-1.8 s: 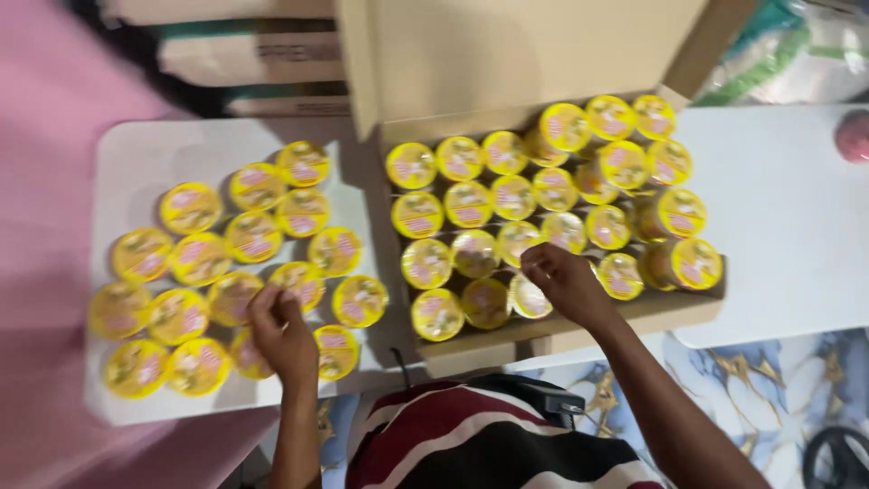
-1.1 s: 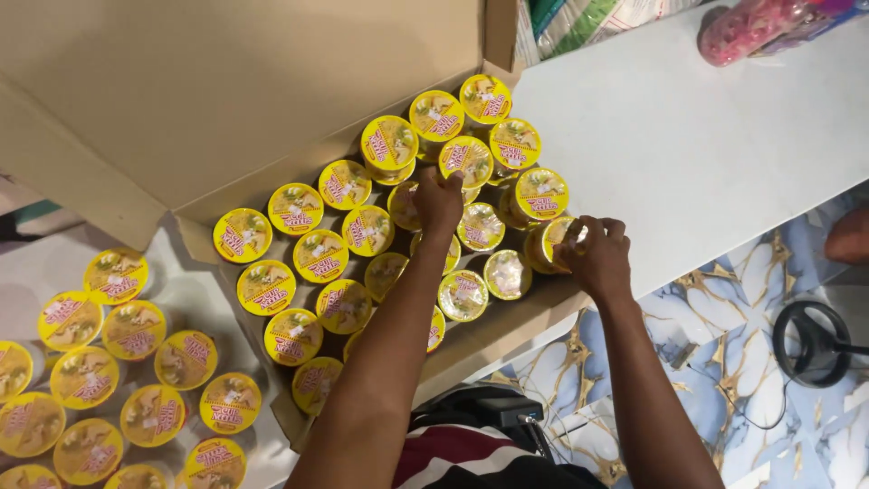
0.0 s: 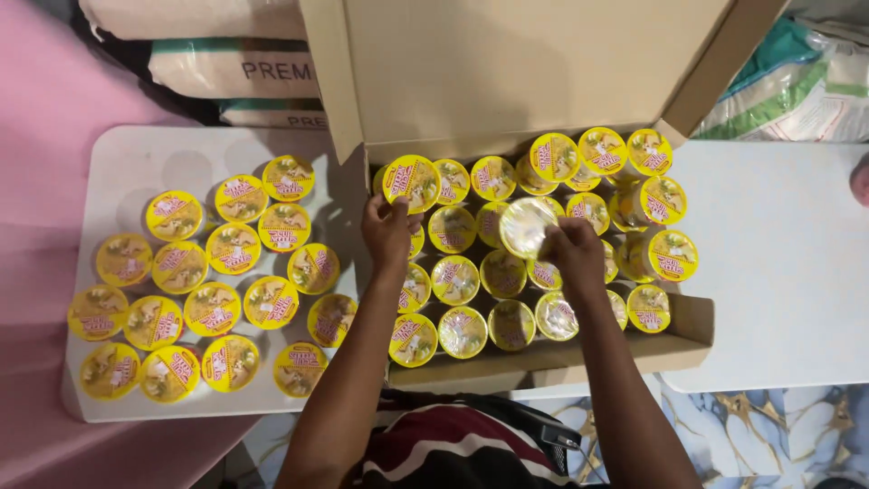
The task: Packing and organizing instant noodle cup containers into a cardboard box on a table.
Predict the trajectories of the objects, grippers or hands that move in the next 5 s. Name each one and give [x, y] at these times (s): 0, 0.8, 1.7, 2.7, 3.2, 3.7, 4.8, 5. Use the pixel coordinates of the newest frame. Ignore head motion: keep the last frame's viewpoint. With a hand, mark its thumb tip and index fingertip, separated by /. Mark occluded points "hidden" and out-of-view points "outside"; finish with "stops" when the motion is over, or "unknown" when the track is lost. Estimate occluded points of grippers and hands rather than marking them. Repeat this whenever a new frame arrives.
yellow-lidded noodle cup: [410, 183] [391, 173] [398, 156] stops
yellow-lidded noodle cup: [528, 227] [447, 168] [452, 152] stops
yellow-lidded noodle cup: [671, 255] [671, 255] [671, 255] [671, 255] [680, 230] [662, 227] [433, 257] [413, 243]
yellow-lidded noodle cup: [663, 200] [663, 200] [663, 200] [663, 200] [663, 200] [654, 175] [510, 238] [479, 238]
left hand: [402, 197]/[393, 192] [387, 191]/[377, 193] [390, 297]/[382, 290] [525, 305]/[513, 289] [662, 255]/[631, 235] [632, 233]/[620, 223] [414, 268]/[401, 260] [397, 254]/[385, 245]
right hand: [552, 228]/[555, 226] [471, 175]/[477, 174] [500, 277]/[499, 274] [668, 306]/[661, 305] [739, 247]/[732, 245] [659, 177]/[666, 172] [527, 238]/[532, 229] [497, 239]/[503, 231]

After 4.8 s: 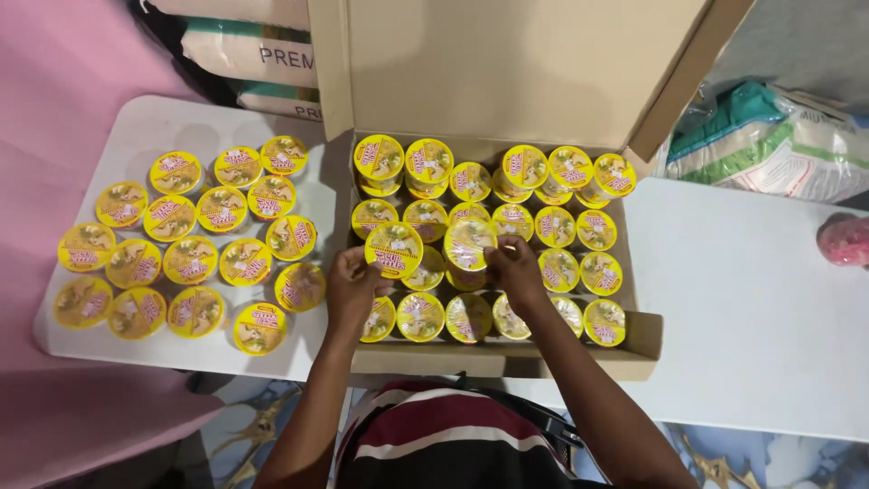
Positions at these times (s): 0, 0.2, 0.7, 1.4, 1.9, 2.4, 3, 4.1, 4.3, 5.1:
yellow-lidded noodle cup: [394, 250] [379, 235] [372, 215] [374, 210] [382, 198] stops
yellow-lidded noodle cup: [470, 244] [442, 241] [428, 221] [429, 216] [432, 204] stops
yellow-lidded noodle cup: [524, 167] [524, 167] [524, 167] [524, 167] [524, 167] [524, 167] [516, 167] [423, 273] [394, 270] [383, 257]
yellow-lidded noodle cup: [570, 167] [570, 167] [570, 167] [570, 167] [570, 167] [570, 167] [564, 161] [501, 239] [468, 251] [434, 259]
left hand: [379, 262]/[369, 254] [366, 248]/[357, 239] [365, 227]/[356, 217] [365, 220]/[360, 211] [363, 277]/[364, 274] [531, 221]/[510, 183] [526, 194]/[513, 169] [435, 306]/[417, 278] [406, 302]/[387, 273] [388, 286]/[380, 254]
right hand: [488, 250]/[496, 243] [461, 247]/[469, 242] [450, 232]/[460, 228] [452, 228]/[463, 225] [484, 251]/[493, 243] [565, 268]/[574, 255] [558, 192]/[577, 163] [492, 272]/[499, 238] [457, 283]/[467, 247] [423, 287]/[431, 254]

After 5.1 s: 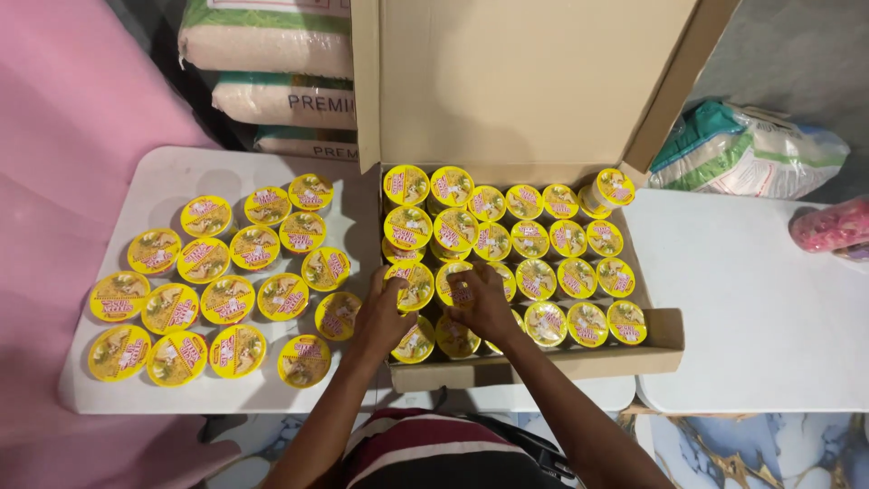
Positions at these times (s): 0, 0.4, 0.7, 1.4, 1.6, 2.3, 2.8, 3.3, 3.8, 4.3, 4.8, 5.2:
yellow-lidded noodle cup: [614, 187] [614, 187] [614, 187] [614, 187] [614, 187] [614, 187] [614, 187] [616, 187] [626, 201] [511, 310] [420, 325] [417, 328]
left hand: [414, 314]/[405, 283] [414, 315]/[407, 283] [411, 315]/[403, 284] [414, 309]/[404, 279] [415, 309]/[403, 278] [410, 328]/[392, 298] [555, 298]/[545, 270] [615, 222]/[613, 187] [622, 233]/[617, 205] [514, 340]/[501, 310] [428, 356]/[409, 344] [431, 361]/[403, 332]
right hand: [448, 313]/[454, 280] [446, 314]/[456, 281] [452, 318]/[466, 284] [445, 304]/[460, 271] [443, 306]/[460, 272] [496, 340]/[498, 305] [598, 322]/[599, 305] [634, 311]/[629, 300] [633, 312]/[628, 303] [594, 330]/[588, 315] [550, 339]/[545, 322] [545, 337]/[542, 322]

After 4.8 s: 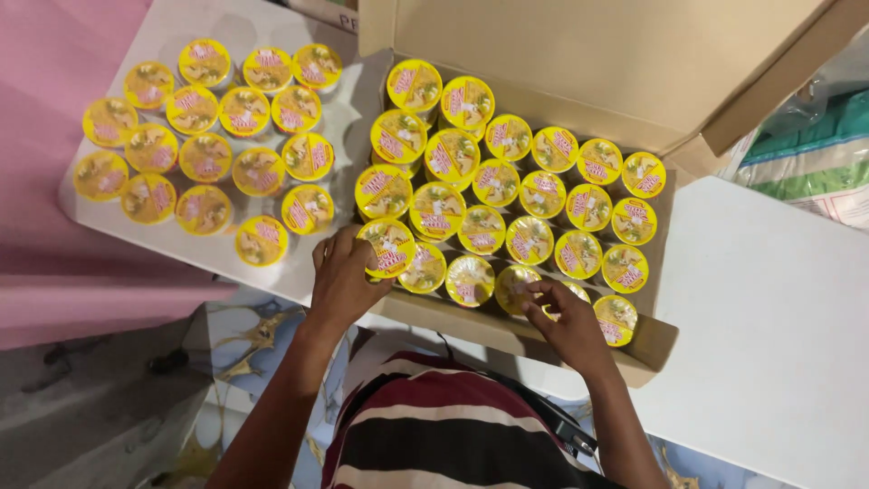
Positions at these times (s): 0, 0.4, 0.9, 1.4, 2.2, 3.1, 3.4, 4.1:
yellow-lidded noodle cup: [386, 249] [383, 251] [366, 246] [359, 243] hidden [377, 256] stops
yellow-lidded noodle cup: [261, 240] [261, 240] [261, 240] [261, 240] [274, 243] [267, 242] [261, 231] [455, 289]
yellow-lidded noodle cup: [307, 209] [307, 209] [307, 209] [307, 209] [311, 210] [329, 210] [328, 198] [551, 295]
left hand: [390, 283]/[371, 264] [392, 288]/[371, 250] [383, 276]/[358, 234] [381, 274]/[354, 239] [300, 273]/[269, 240] [289, 267]/[263, 238] [285, 265]/[249, 220] [453, 326]/[462, 269]
right hand: [525, 308]/[530, 290] [521, 304]/[526, 288] [519, 300]/[522, 282] [484, 293]/[488, 274] [309, 241]/[309, 218] [318, 240]/[317, 198] [312, 246]/[306, 183] [522, 326]/[553, 277]

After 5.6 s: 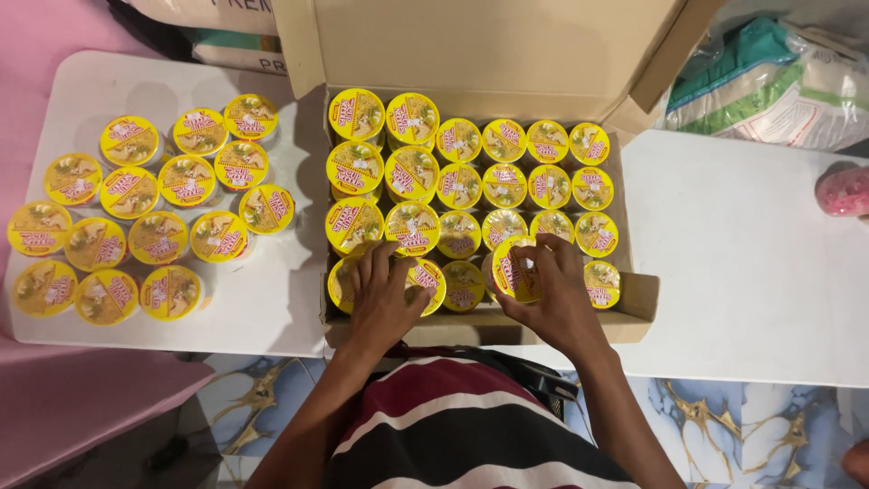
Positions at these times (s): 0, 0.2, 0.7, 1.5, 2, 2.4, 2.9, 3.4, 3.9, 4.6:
yellow-lidded noodle cup: [520, 269] [509, 244] [476, 143] [468, 121] [459, 124] stops
yellow-lidded noodle cup: [219, 236] [219, 236] [219, 236] [219, 236] [219, 236] [219, 236] [219, 236] [223, 240] [230, 237] [271, 249]
left hand: [432, 295]/[414, 264] [432, 285]/[431, 255] [435, 286]/[435, 260] [435, 286]/[433, 261] [429, 284]/[431, 257] [413, 302]/[404, 274] [251, 324]/[217, 302] [217, 319]/[175, 297] [211, 305]/[180, 294] [217, 312]/[169, 288]
right hand: [504, 302]/[520, 250] [489, 281]/[506, 233] [462, 170]/[476, 132] [453, 149]/[467, 111] [486, 179]/[497, 138] [471, 267]/[475, 232] [305, 297]/[286, 264] [242, 266]/[218, 225] [243, 269]/[214, 230] [276, 294]/[254, 238]

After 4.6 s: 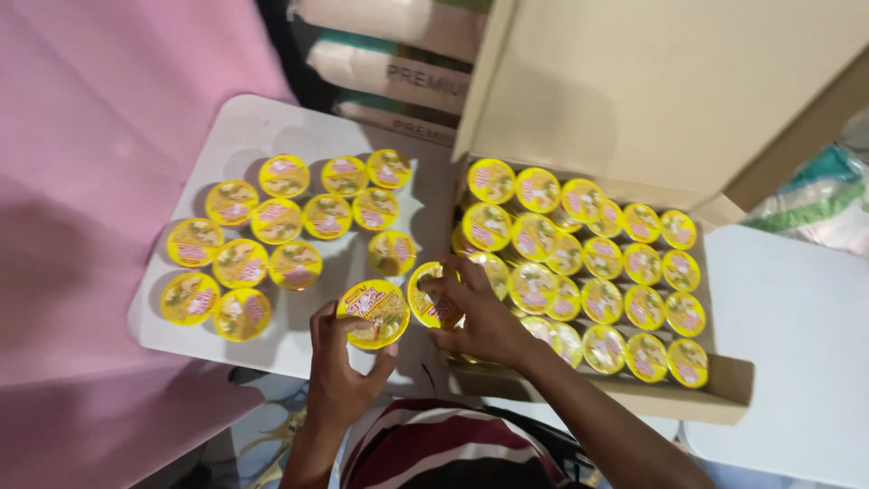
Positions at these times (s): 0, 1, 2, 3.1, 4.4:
yellow-lidded noodle cup: [372, 314] [610, 293] [573, 254] [582, 254] [589, 244]
yellow-lidded noodle cup: [437, 295] [686, 318] [688, 303] [611, 212] [645, 202]
left hand: [391, 346]/[365, 319] [620, 329]/[592, 258] [581, 283]/[554, 251] [584, 284]/[562, 257] [557, 327]/[539, 299]
right hand: [435, 335]/[427, 283] [666, 351]/[681, 310] [668, 334]/[680, 294] [596, 235]/[610, 202] [633, 306]/[665, 262]

